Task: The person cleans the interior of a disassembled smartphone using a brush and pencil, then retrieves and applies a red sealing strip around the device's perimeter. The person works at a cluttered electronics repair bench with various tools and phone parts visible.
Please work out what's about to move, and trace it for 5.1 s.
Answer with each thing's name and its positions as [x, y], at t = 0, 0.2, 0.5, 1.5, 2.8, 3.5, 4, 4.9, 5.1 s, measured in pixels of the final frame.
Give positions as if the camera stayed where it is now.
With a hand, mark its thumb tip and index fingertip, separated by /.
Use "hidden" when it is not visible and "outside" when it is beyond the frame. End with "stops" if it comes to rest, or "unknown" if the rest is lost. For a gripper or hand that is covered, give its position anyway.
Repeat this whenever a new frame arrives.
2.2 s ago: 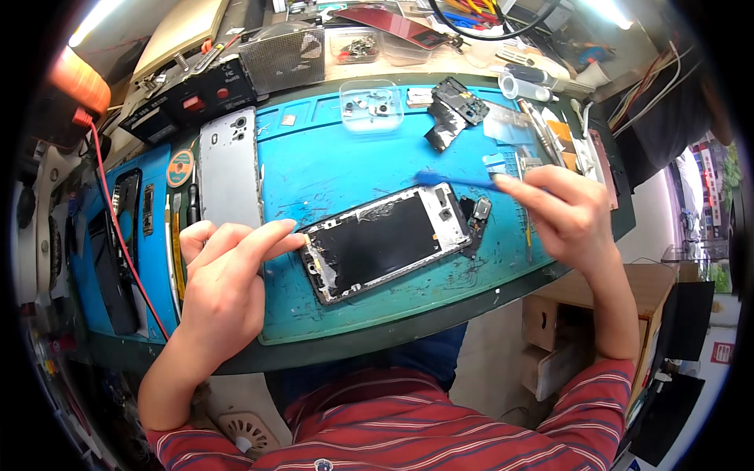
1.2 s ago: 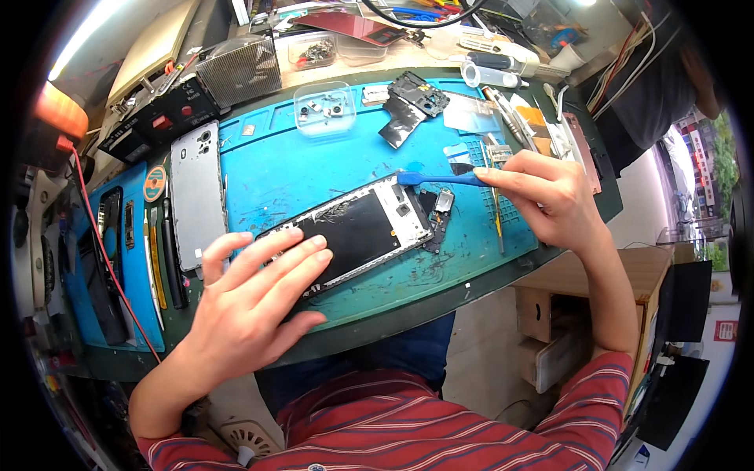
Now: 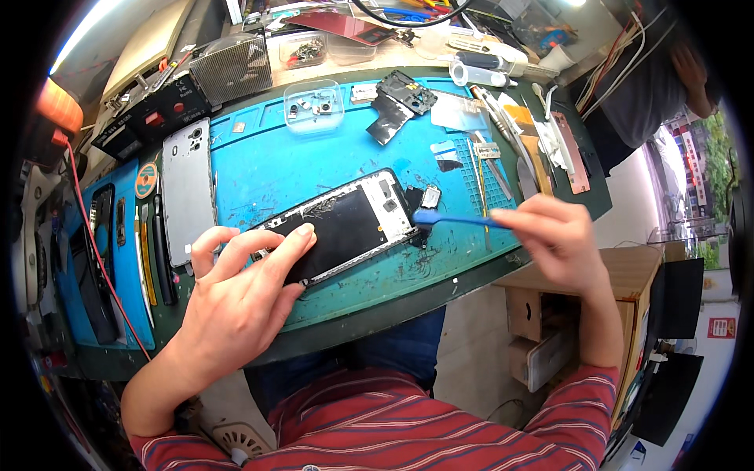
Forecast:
blue cleaning brush: [483, 221] [475, 237] [402, 266] [362, 275] [332, 290] [397, 263] [347, 338] [472, 267] [483, 248]
disassembled smartphone frame: [337, 231] [335, 232] [338, 233] [325, 239] [316, 241] [317, 241] [325, 238] stops
left hand: [288, 288]/[307, 229] [259, 275]/[299, 216] [244, 269]/[296, 204] [238, 260]/[304, 198] [206, 244]/[250, 178] [207, 247]/[250, 182] [205, 251]/[250, 186] [243, 279]/[261, 187] [235, 269]/[255, 188]
right hand: [517, 244]/[493, 229] [510, 246]/[486, 228] [467, 264]/[431, 255] [423, 283]/[370, 264] [392, 272]/[336, 270] [441, 273]/[394, 256] [412, 327]/[366, 323] [506, 282]/[483, 258] [514, 277]/[497, 245]

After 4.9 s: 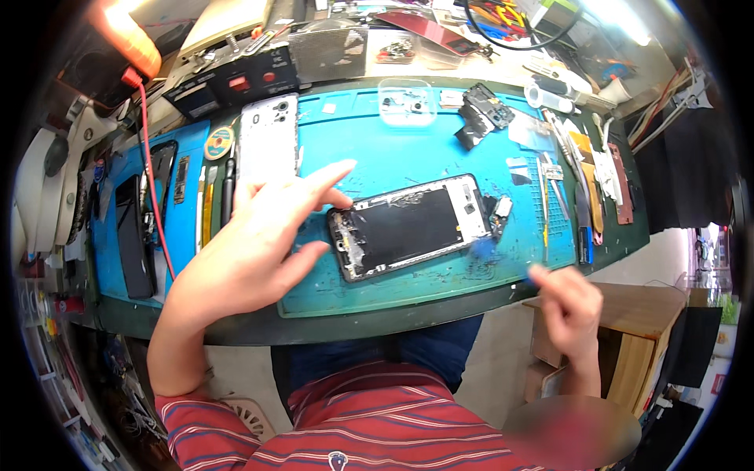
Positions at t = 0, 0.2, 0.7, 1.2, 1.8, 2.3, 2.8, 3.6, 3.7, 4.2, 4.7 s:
blue cleaning brush: [524, 278] [537, 261] [519, 197] [544, 191] [527, 184] [519, 187] [491, 179] [443, 218] [480, 177] [423, 227] [415, 220]
left hand: [312, 256]/[352, 169] [306, 244]/[346, 169] [308, 245]/[343, 171] [306, 249]/[340, 175] [307, 248]/[342, 178] [307, 247]/[344, 182] [336, 236]/[363, 198] [321, 210]/[352, 176] [320, 205]/[349, 172] [300, 188]/[324, 150] [296, 190]/[321, 148]
right hand: [551, 296]/[537, 270] [560, 293]/[551, 259] [552, 219]/[538, 195] [574, 221]/[562, 189] [557, 219]/[538, 193] [545, 226]/[528, 199] [526, 211]/[512, 180] [489, 234]/[461, 218] [509, 213]/[489, 186] [471, 248]/[441, 223] [458, 245]/[435, 216]

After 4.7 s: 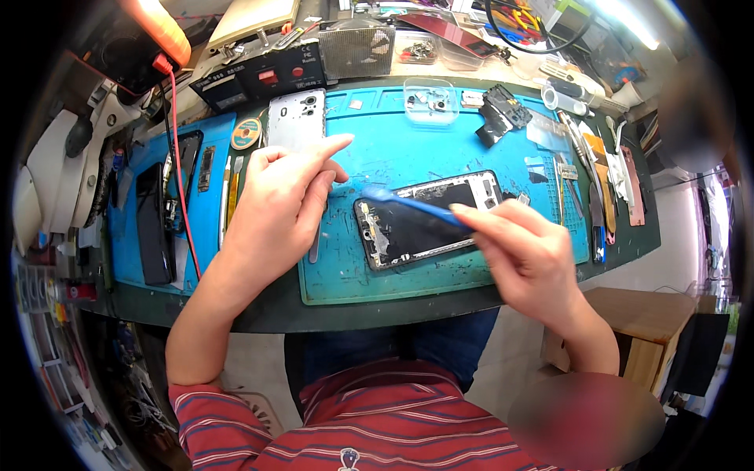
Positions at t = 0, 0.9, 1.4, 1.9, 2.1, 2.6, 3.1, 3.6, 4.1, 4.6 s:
blue cleaning brush: [438, 212] [616, 216] [599, 181] stops
disassembled smartphone frame: [429, 220] [440, 216] [432, 247] [435, 242] [435, 242] [436, 248] [414, 239] [426, 239] [419, 240] [419, 240]
silver scraper with yellow band: [560, 197] [560, 197] [559, 194] [486, 324] [508, 341] [563, 235] [548, 215] stops
left hand: [324, 181]/[349, 141] [392, 270]/[409, 198] [409, 305]/[422, 229] [445, 331]/[467, 292] [424, 345]/[429, 325] [406, 311]/[409, 276] [379, 292]/[408, 226] [379, 252]/[381, 210] [405, 313]/[425, 314] [408, 360]/[424, 354]
right hand: [479, 238]/[459, 209] [613, 250]/[619, 220] [548, 212]/[551, 187] [516, 346]/[487, 341] [523, 388]/[502, 340] [563, 228]/[564, 201] [621, 205]/[621, 198] [607, 214]/[611, 204] [585, 207]/[581, 189] outside

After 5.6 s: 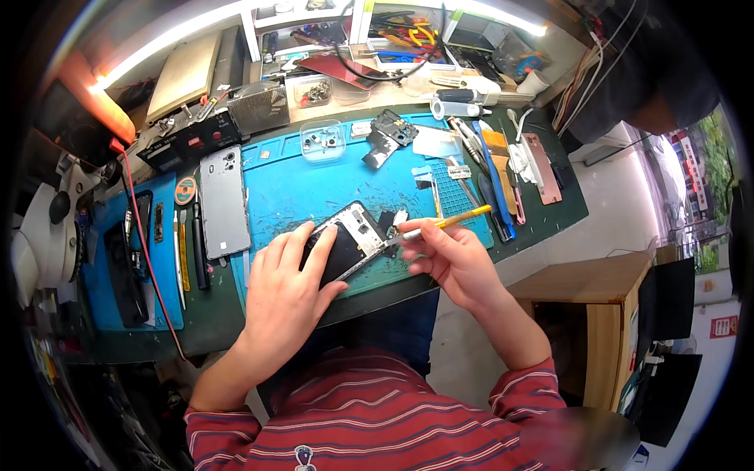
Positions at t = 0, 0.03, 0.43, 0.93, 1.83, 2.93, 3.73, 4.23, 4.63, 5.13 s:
gold-handled craft knife: [441, 225] [443, 226] [449, 245] [470, 276] [418, 289] [418, 286] [415, 276] [411, 274] [409, 267] [409, 265]
left hand: [334, 287]/[331, 232] [335, 288]/[332, 233] [357, 287]/[346, 239] [343, 285]/[324, 289] [355, 320]/[350, 271] [343, 306]/[351, 270] stops
right hand: [421, 227]/[397, 225] [424, 227]/[401, 224] [440, 235]/[407, 235] [451, 278]/[426, 268] [407, 281]/[401, 260] [403, 276]/[398, 255] [398, 267]/[393, 243] [393, 263]/[389, 240] [387, 255]/[382, 233] [388, 254]/[382, 231]

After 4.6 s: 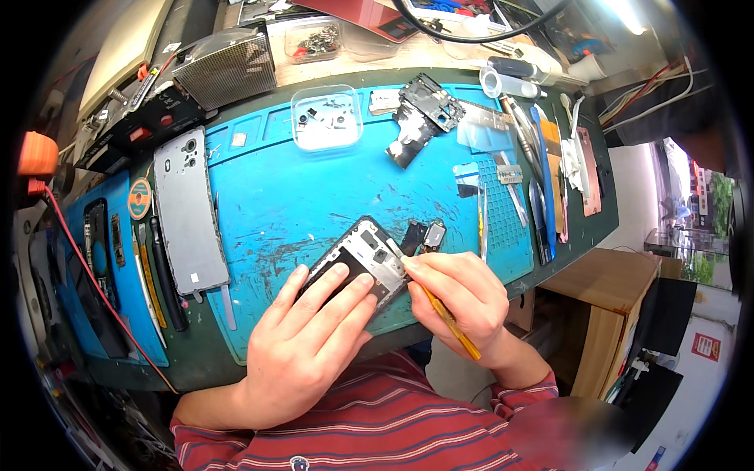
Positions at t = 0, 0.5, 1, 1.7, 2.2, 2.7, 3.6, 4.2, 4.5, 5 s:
disassembled smartphone frame: [355, 277] [355, 277] [353, 278] [353, 277] [353, 276] [354, 276] [336, 302] [336, 302] [336, 302] [344, 291]
gold-handled craft knife: [439, 306] [440, 304] [428, 292] [427, 281] [431, 280] [428, 279] [447, 265] [433, 271] [439, 264] [461, 269]
left hand: [356, 336]/[368, 302] [357, 336]/[371, 302] [356, 335]/[369, 300] [357, 334]/[367, 301] [358, 334]/[370, 300] [357, 333]/[367, 301] [350, 217]/[351, 201] [322, 137]/[306, 143] [348, 399]/[358, 392] [344, 338]/[322, 272]
right hand: [410, 280]/[410, 262] [411, 279]/[410, 259] [405, 271]/[402, 248] [399, 263]/[395, 239] [404, 260]/[401, 241] [400, 260]/[396, 239] [423, 245]/[428, 224] [407, 246]/[409, 225] [409, 241]/[415, 217] [438, 250]/[441, 226]

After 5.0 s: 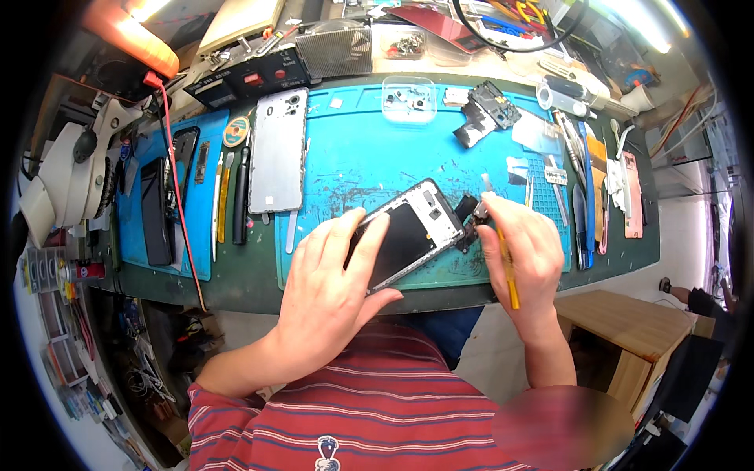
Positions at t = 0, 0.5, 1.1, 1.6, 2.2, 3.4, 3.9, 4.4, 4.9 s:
disassembled smartphone frame: [398, 239] [399, 230] [387, 234] [387, 233] [385, 232] [389, 232] [389, 232] [391, 234] [388, 226]
gold-handled craft knife: [503, 245] [521, 237] [410, 218] [403, 225] [414, 213] [407, 211] [413, 213] [412, 217] [444, 191]
left hand: [385, 296]/[383, 218] [386, 281]/[415, 245] [349, 277]/[320, 225] [354, 281]/[325, 230] [352, 278]/[316, 223] [348, 277]/[314, 224] [344, 276]/[312, 223] [345, 277]/[314, 224] [329, 234]/[321, 199]
right hand: [485, 227]/[490, 200] [501, 233]/[506, 201] [388, 227]/[370, 199] [381, 227]/[366, 201] [386, 220]/[370, 202] [381, 216]/[367, 196] [385, 215]/[374, 197] [387, 215]/[376, 197] [419, 184]/[402, 175]

